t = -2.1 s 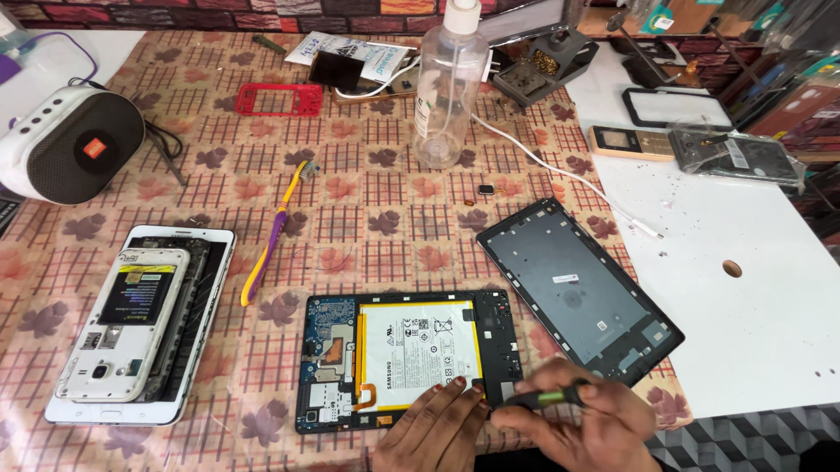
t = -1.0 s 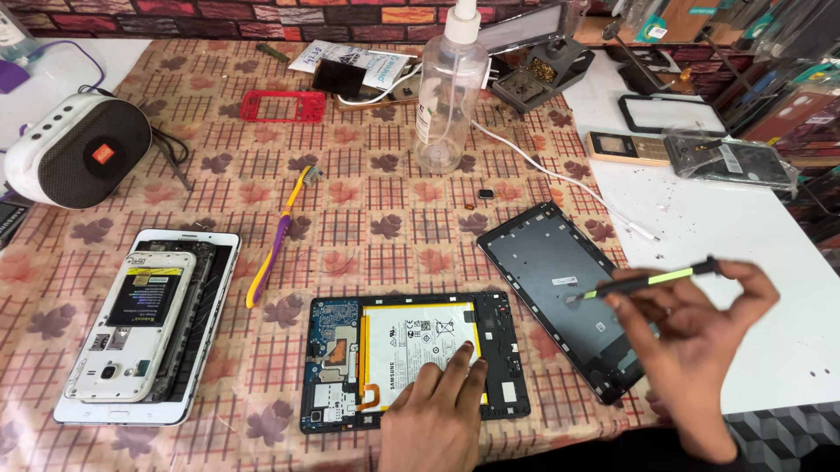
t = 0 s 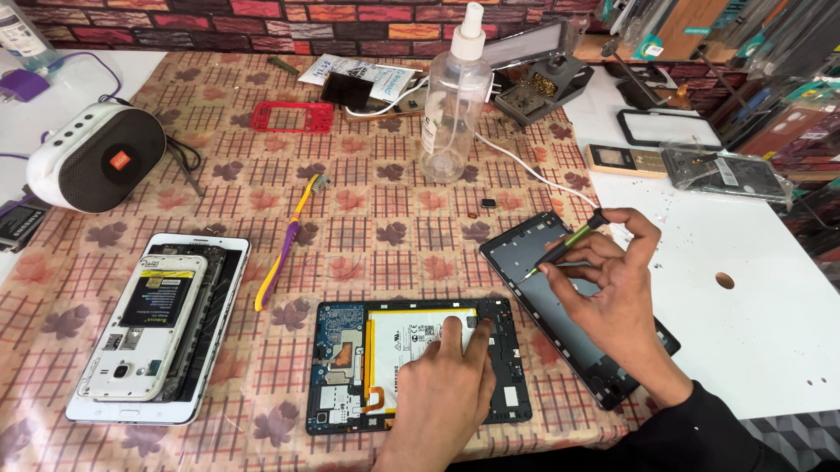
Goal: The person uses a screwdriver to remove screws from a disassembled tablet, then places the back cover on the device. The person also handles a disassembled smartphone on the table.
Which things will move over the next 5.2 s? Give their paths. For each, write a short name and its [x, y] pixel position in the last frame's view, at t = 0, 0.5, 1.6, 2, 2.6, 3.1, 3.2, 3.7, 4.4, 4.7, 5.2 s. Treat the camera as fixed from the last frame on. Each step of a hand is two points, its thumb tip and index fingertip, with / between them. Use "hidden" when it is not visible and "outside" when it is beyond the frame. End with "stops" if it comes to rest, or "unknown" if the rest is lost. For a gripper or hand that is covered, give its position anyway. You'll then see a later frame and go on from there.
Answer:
green and black precision screwdriver: [560, 249] [522, 262] [522, 261] [504, 285] [504, 273] [497, 271] [504, 271] [499, 273] [573, 230] [570, 231] [556, 252]
right hand: [550, 267]/[604, 215] [514, 278]/[563, 216] [515, 275]/[564, 215] [490, 299]/[519, 253] [497, 290]/[529, 248] [500, 291]/[518, 254] [498, 291]/[528, 249] [499, 290]/[524, 250] [576, 241]/[618, 189] [564, 242]/[610, 193] [561, 254]/[592, 200]

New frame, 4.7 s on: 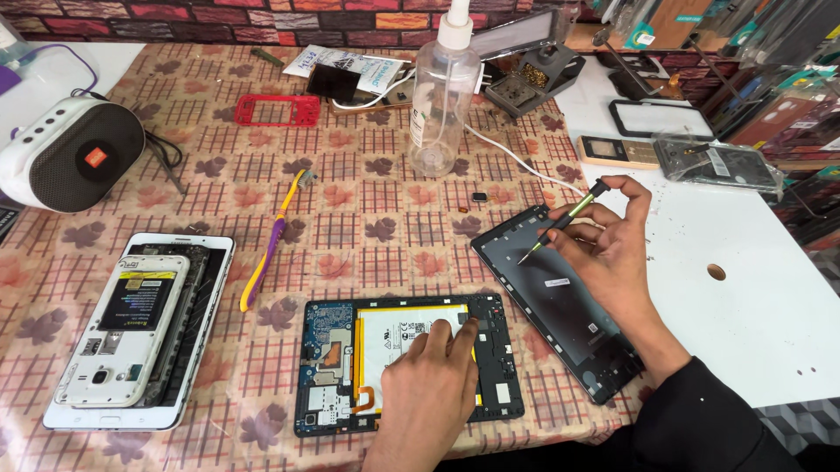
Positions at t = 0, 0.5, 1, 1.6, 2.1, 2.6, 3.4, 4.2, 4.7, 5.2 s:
green and black precision screwdriver: [562, 224] [548, 245] [522, 277] [513, 286] [511, 289] [512, 288] [522, 279] [537, 298] [526, 289] [521, 288]
left hand: [469, 364]/[470, 321] [464, 364]/[470, 326] [466, 363]/[469, 328] [465, 365]/[470, 330] [466, 368]/[472, 335] [476, 375]/[490, 349] [480, 368]/[477, 346] [482, 366]/[476, 347] [481, 367]/[475, 347] [475, 381]/[492, 356]
right hand: [556, 235]/[602, 185] [553, 248]/[584, 192] [524, 278]/[539, 216] [510, 292]/[523, 229] [509, 294]/[521, 230] [511, 292]/[522, 229] [524, 288]/[532, 221] [540, 314]/[569, 248] [529, 306]/[548, 236] [523, 303]/[541, 234]

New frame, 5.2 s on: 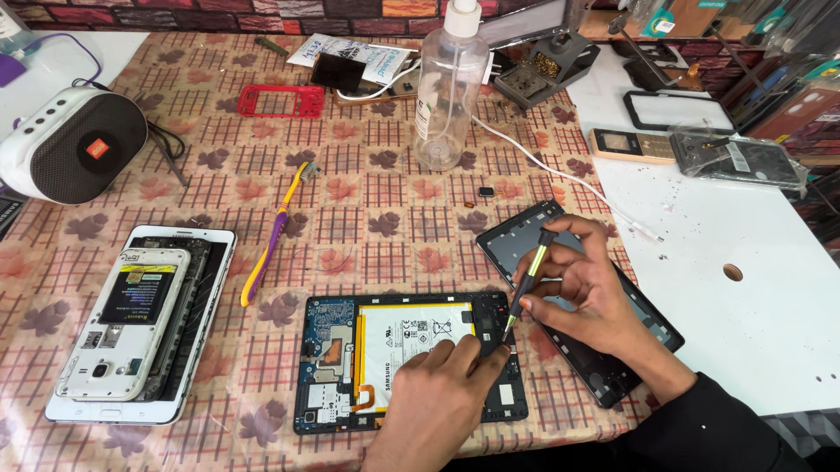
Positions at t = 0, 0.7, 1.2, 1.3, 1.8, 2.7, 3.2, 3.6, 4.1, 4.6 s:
green and black precision screwdriver: [526, 285] [534, 288] [531, 292] [530, 292] [525, 321] [528, 321] [519, 316] [533, 324] [688, 291] [629, 245]
left hand: [478, 378]/[496, 353] [483, 368]/[482, 353] [482, 369]/[481, 356] [484, 368]/[480, 357] [482, 367]/[478, 357] [483, 368]/[481, 352] [484, 364]/[481, 354] [481, 367]/[480, 353] [494, 375]/[495, 350] [488, 373]/[493, 349]
right hand: [529, 300]/[548, 230] [535, 305]/[561, 239] [535, 309]/[559, 242] [532, 311]/[557, 244] [511, 339]/[546, 288] [503, 333]/[542, 298] [508, 333]/[543, 293] [510, 330]/[548, 292] [701, 283]/[729, 254] [622, 263]/[685, 218]

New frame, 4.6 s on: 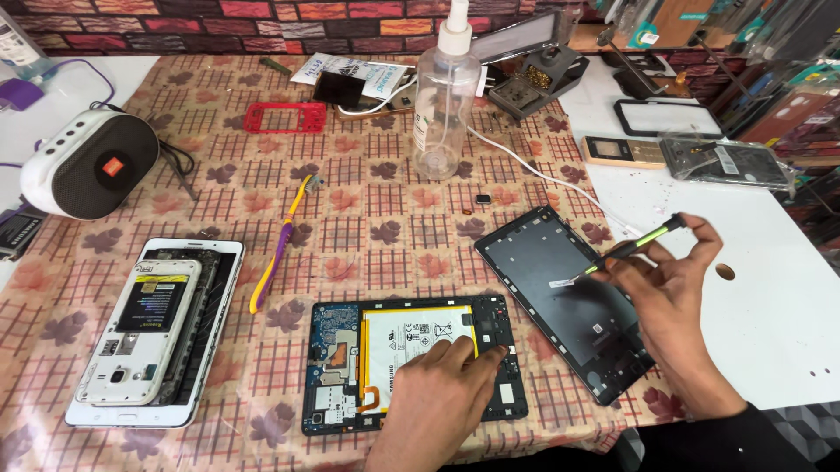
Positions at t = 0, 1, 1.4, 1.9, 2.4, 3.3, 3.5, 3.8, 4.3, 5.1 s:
green and black precision screwdriver: [626, 248] [606, 255] [558, 272] [544, 281] [544, 286] [561, 280] [562, 280] [562, 280] [561, 281] [529, 300]
left hand: [492, 376]/[495, 353] [487, 366]/[481, 348] [487, 362]/[480, 321] [487, 361]/[482, 323] [485, 361]/[484, 323] [487, 362]/[485, 327] stops
right hand: [620, 266]/[679, 220] [595, 270]/[655, 215] [548, 293]/[595, 229] [539, 301]/[583, 241] [539, 304]/[585, 243] [551, 299]/[603, 242] [552, 301]/[601, 242] [552, 301]/[601, 242] [550, 301]/[599, 243] [523, 317]/[553, 272]

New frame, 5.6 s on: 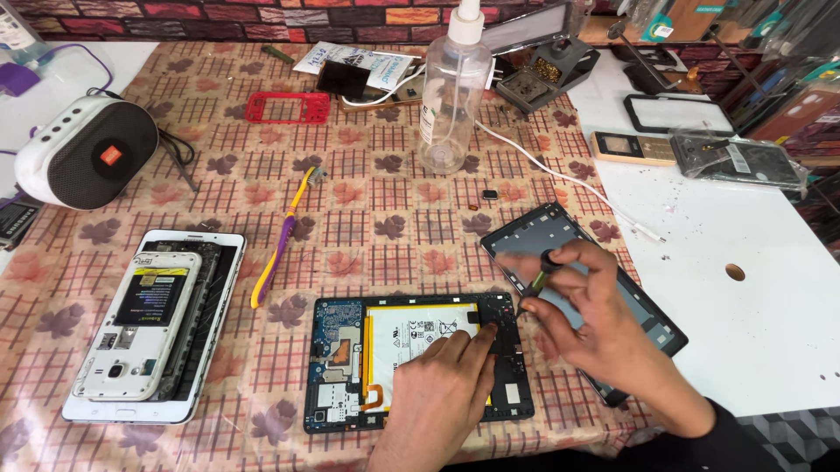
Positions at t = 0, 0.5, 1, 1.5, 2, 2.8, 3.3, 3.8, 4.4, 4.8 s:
green and black precision screwdriver: [534, 286] [547, 289] [550, 287] [548, 287] [534, 292] [571, 280] [619, 265] [597, 271] [553, 292] [552, 296]
right hand: [527, 311]/[559, 269] [526, 304]/[577, 263] [529, 306]/[562, 269] [538, 308]/[583, 268] [530, 305]/[561, 279] [568, 292]/[625, 250] [608, 284]/[667, 239] [590, 285]/[648, 230] [542, 311]/[599, 254] [542, 314]/[596, 260]

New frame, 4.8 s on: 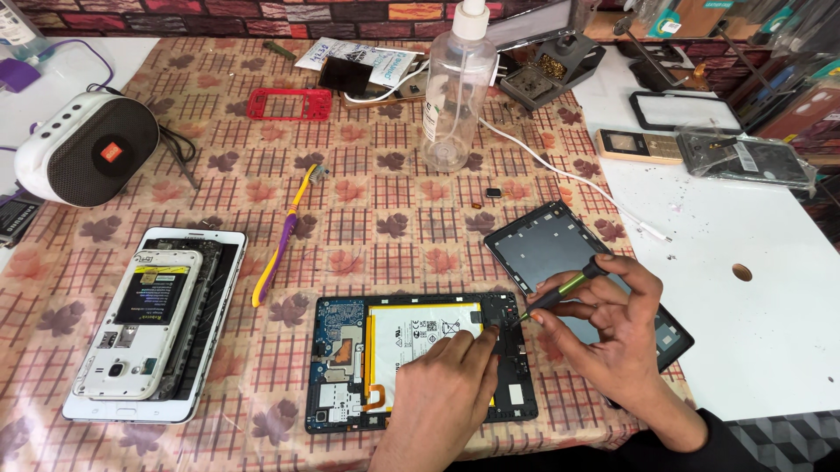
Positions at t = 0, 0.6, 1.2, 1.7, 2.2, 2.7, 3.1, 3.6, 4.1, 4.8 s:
green and black precision screwdriver: [555, 295] [552, 291] [541, 295] [548, 299] [536, 301] [661, 243] [673, 309] [747, 303] [666, 365] [558, 319]
dark gray tablet back cover: [587, 299] [587, 299] [587, 299] [587, 299] [587, 299] [587, 299] [587, 299] [602, 290] [509, 378] [475, 364]
left hand: [494, 362]/[487, 334] [494, 361]/[489, 333] [492, 361]/[487, 334] [492, 361]/[485, 335] [491, 360]/[484, 337] [490, 365]/[491, 341] [494, 363]/[489, 353] [528, 394]/[508, 378] [602, 391]/[592, 345] [504, 442]/[498, 415]
right hand: [545, 314]/[601, 259] [544, 318]/[589, 263] [517, 310]/[561, 260] [540, 302]/[578, 269] [535, 314]/[569, 273] [630, 259]/[693, 216] [653, 308]/[675, 304] [718, 299]/[723, 288] [618, 342]/[617, 325] [576, 333]/[516, 288]

